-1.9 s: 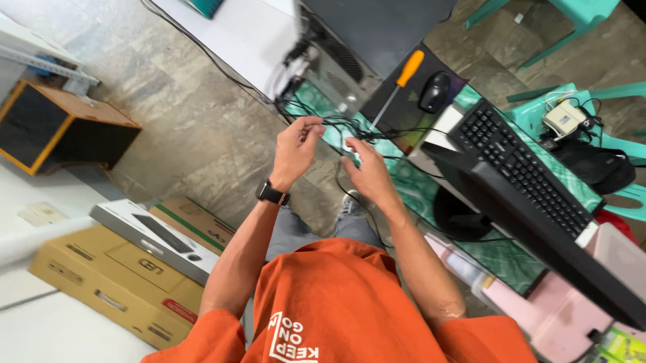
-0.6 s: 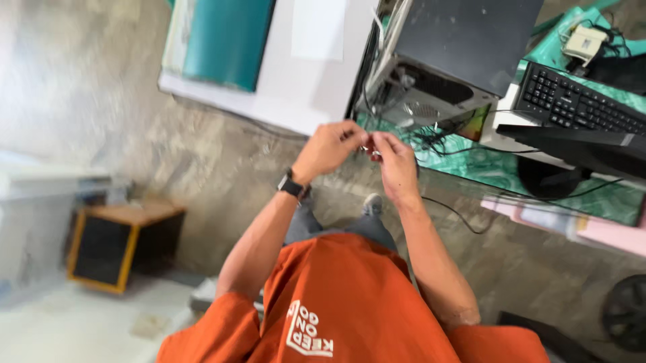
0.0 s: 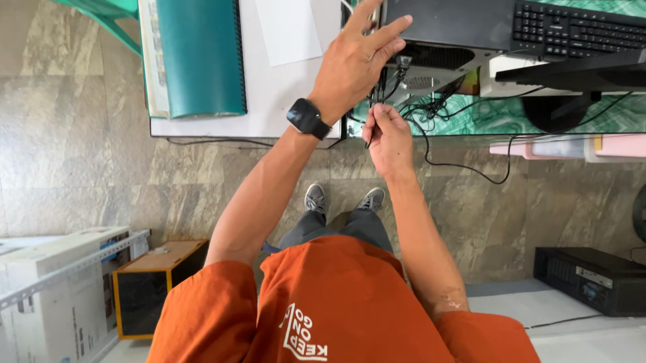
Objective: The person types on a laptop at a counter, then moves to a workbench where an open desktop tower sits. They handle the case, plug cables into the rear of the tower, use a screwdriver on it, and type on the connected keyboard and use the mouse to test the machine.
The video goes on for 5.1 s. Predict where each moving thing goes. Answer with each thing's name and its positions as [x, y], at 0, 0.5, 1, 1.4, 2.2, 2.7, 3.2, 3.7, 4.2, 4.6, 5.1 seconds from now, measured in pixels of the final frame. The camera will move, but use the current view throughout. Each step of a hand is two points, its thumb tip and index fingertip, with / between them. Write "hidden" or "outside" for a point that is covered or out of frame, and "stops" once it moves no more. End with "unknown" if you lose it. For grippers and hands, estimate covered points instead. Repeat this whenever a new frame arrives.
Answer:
black USB cable: [374, 113] [377, 110] [380, 112] [379, 109] [386, 129] [364, 119] [352, 120] [344, 103] stops
left hand: [400, 43]/[406, 14] [404, 41]/[406, 22] [411, 47]/[414, 23] [407, 47]/[413, 24] [380, 47]/[369, 35] [358, 44]/[350, 38] [357, 32]/[343, 34] [354, 29]/[343, 32] [352, 32]/[345, 31] [353, 34]/[345, 32] [353, 38]/[334, 43]
right hand: [379, 106]/[374, 110] [380, 108]/[377, 117] [385, 110]/[382, 118] [381, 109]/[377, 114] [385, 138]/[376, 140] [369, 120]/[362, 118] [353, 122]/[346, 124] [341, 99]/[333, 108] stops

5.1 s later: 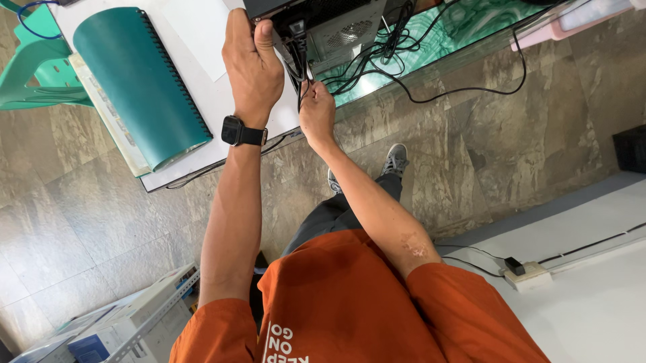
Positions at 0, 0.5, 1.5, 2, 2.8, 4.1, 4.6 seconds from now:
left hand: [265, 20]/[257, 33] [266, 21]/[264, 24] [272, 17]/[263, 14] [275, 20]/[265, 6] [267, 15]/[259, 20] [271, 19]/[259, 32] [279, 25]/[266, 39]
right hand: [303, 75]/[303, 94] [303, 74]/[295, 84] [304, 84]/[301, 86] [311, 94]/[303, 89] [306, 75]/[303, 83] [308, 74]/[304, 80] [309, 71]/[308, 75]

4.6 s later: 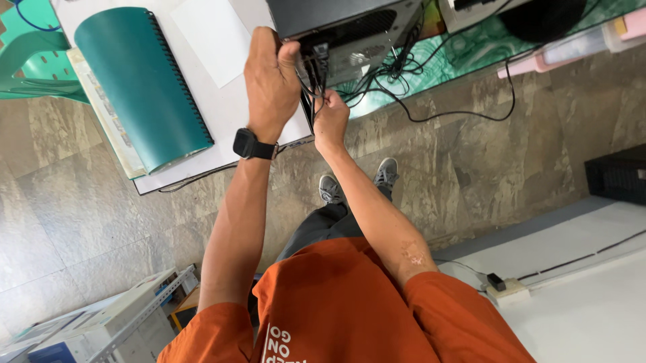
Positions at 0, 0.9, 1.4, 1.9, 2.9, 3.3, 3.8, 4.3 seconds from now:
black USB cable: [321, 98] [329, 101] [328, 100] [330, 97] [389, 75] hidden hidden hidden
left hand: [293, 40]/[277, 51] [305, 47]/[290, 58] [302, 48]/[285, 59] [301, 46]/[286, 58] [413, 45]/[404, 4] [447, 56]/[459, 26] [424, 22]/outside [426, 27]/outside
right hand: [312, 83]/[311, 87] [313, 92]/[315, 96] [320, 86]/[317, 96] [319, 84]/[317, 93] [382, 78]/[385, 73] [410, 108]/[413, 99] [427, 117]/[430, 110] [428, 129]/[429, 122]

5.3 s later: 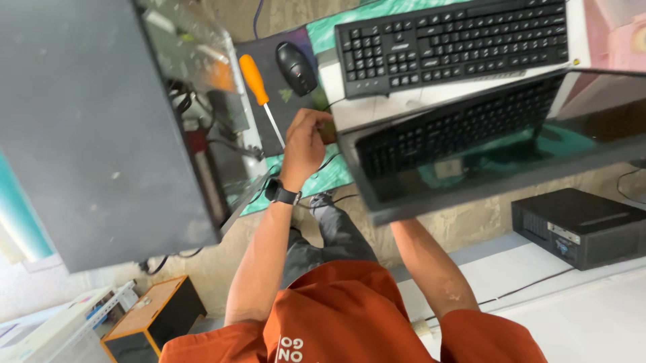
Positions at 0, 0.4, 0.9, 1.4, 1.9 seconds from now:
black USB cable: [328, 163] [341, 152] [295, 178] [247, 185] [256, 191]
left hand: [312, 129]/[328, 117] [312, 174]/[327, 165] [269, 211]/[276, 206] [251, 203]/[240, 186] [257, 204]/[253, 189]
right hand: [365, 159]/[365, 153] [349, 155]/[349, 153] [296, 173]/[296, 170] [255, 193]/[246, 181] [254, 192]/[250, 183]

